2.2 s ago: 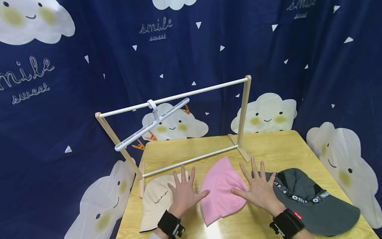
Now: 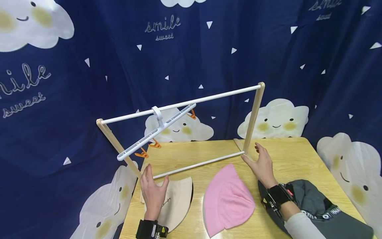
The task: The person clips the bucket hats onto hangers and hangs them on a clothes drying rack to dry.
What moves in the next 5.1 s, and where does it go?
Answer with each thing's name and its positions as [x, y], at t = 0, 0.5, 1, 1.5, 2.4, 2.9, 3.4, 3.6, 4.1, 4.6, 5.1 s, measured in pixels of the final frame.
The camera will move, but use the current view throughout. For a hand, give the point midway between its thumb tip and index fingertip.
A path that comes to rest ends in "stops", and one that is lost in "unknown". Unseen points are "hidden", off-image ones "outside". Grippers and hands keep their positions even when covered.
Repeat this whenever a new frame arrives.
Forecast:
wooden drying rack with white rails: [183, 104] [183, 104] [184, 104] [184, 104] [184, 104] [182, 105] [182, 105] [183, 104] [183, 104] [186, 102] [191, 101]
left hand: [160, 170] [142, 171] [134, 167] [133, 163] [130, 160] [130, 161] [130, 161] [130, 161] [131, 159] [133, 156] [137, 153]
right hand: [251, 149] [248, 141] [253, 135] [254, 129] [253, 120] [254, 120] [254, 121] [254, 121] [254, 121] [256, 121] [260, 122]

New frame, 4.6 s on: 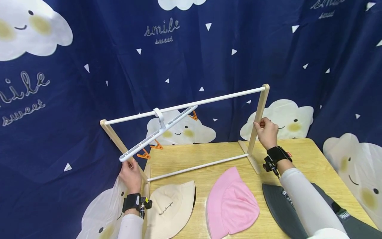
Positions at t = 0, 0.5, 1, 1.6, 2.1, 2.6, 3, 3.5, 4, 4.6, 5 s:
wooden drying rack with white rails: [186, 105] [191, 103] [197, 101] [202, 99] [208, 98] [212, 96] [213, 96] [216, 94] stops
pale blue hanger with orange clips: [162, 130] [166, 127] [170, 126] [174, 123] [179, 121] [183, 118] [183, 117] [186, 115] stops
left hand: [134, 159] [138, 156] [142, 153] [146, 150] [150, 146] [154, 142] [156, 142] [157, 139] stops
right hand: [259, 122] [263, 123] [267, 123] [272, 123] [276, 123] [279, 121] [281, 121] [282, 121] stops

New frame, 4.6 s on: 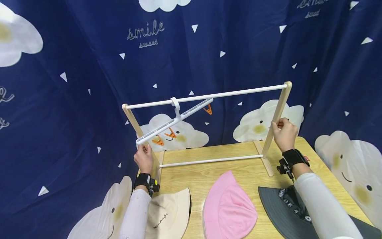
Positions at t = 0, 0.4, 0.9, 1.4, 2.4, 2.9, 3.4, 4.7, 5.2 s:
pale blue hanger with orange clips: [177, 119] [177, 119] [178, 119] [178, 119] [178, 118] [178, 119] [182, 119] [191, 118] [194, 118]
beige bucket hat: [167, 214] [167, 214] [167, 214] [167, 214] [167, 214] [167, 214] [167, 214] [165, 225] [165, 224]
left hand: [150, 146] [150, 146] [150, 158] [172, 178] [179, 195] [178, 196] [179, 199] [175, 197] [175, 195]
right hand: [276, 122] [277, 122] [269, 122] [230, 114] [206, 110] [207, 108] [213, 111] [229, 112] [231, 113]

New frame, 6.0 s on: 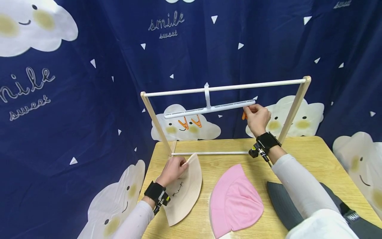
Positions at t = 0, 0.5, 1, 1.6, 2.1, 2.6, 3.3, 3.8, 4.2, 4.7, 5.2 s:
beige bucket hat: [182, 189] [192, 181] [198, 172] [207, 163] [213, 160] [220, 158] [226, 157] [232, 156] [233, 157] [235, 158] [236, 156]
left hand: [188, 166] [193, 156] [198, 150] [207, 144] [214, 142] [223, 140] [231, 138] [237, 138] [238, 138] [240, 134] [241, 133]
right hand: [247, 107] [248, 108] [248, 109] [248, 110] [247, 111] [246, 112] [244, 112] [243, 113] stops

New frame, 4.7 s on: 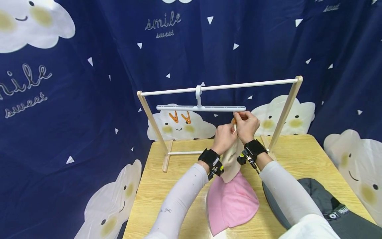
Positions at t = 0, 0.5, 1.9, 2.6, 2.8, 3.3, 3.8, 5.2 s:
beige bucket hat: [231, 155] [232, 154] [238, 152] [243, 152] [242, 152] [244, 150] [239, 146] [239, 146]
left hand: [236, 133] [236, 131] [239, 129] [244, 129] [245, 132] [250, 142] [250, 147] [193, 121]
right hand: [238, 113] [237, 114] [238, 113] [238, 111] [238, 112] [239, 113] [240, 119] [246, 169]

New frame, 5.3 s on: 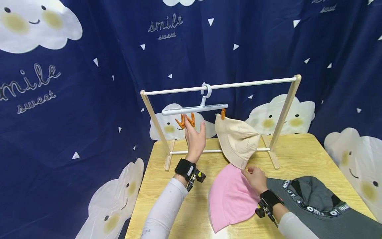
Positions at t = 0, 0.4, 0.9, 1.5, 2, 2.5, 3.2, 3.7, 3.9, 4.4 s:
pink bucket hat: [232, 197] [231, 197] [228, 199] [227, 200] [225, 203] [223, 203] [222, 202] [221, 201] stops
left hand: [194, 117] [193, 111] [194, 110] [192, 110] [191, 112] [192, 115] [195, 117] [196, 118] stops
right hand: [247, 169] [245, 175] [241, 175] [240, 178] [237, 179] [233, 178] [231, 177] [229, 178] [228, 176] [227, 173]

